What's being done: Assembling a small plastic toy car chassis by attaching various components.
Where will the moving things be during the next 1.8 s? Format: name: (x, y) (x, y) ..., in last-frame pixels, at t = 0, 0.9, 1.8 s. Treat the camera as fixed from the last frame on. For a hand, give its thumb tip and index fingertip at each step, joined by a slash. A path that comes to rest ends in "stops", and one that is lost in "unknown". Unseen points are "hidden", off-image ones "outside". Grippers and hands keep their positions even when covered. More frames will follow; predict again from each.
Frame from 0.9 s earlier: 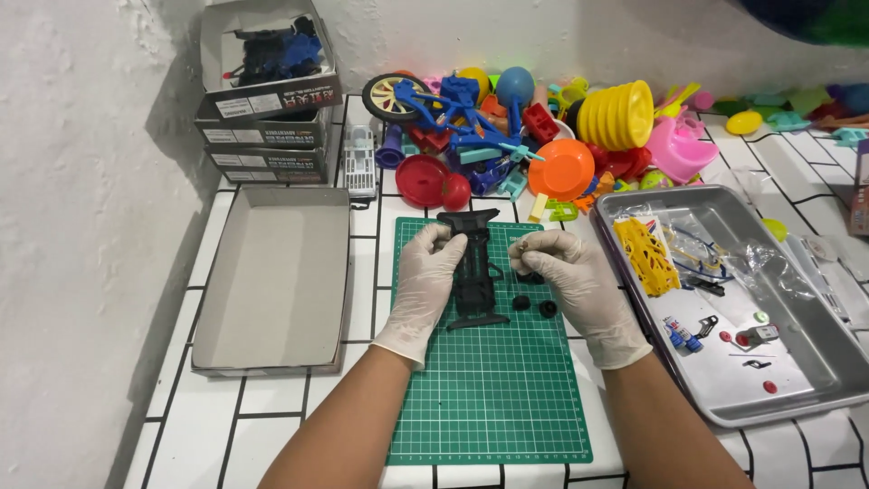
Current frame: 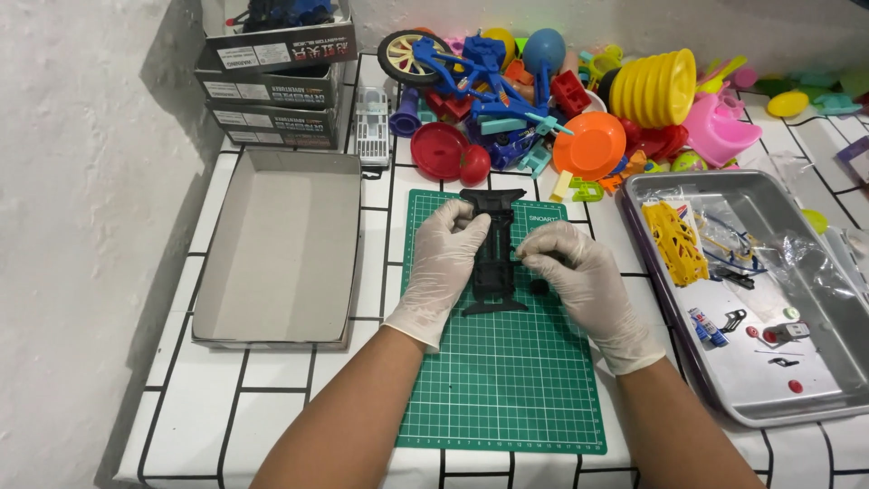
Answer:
right hand: (521, 258)/(523, 255) (493, 278)/(497, 274) (493, 274)/(498, 268)

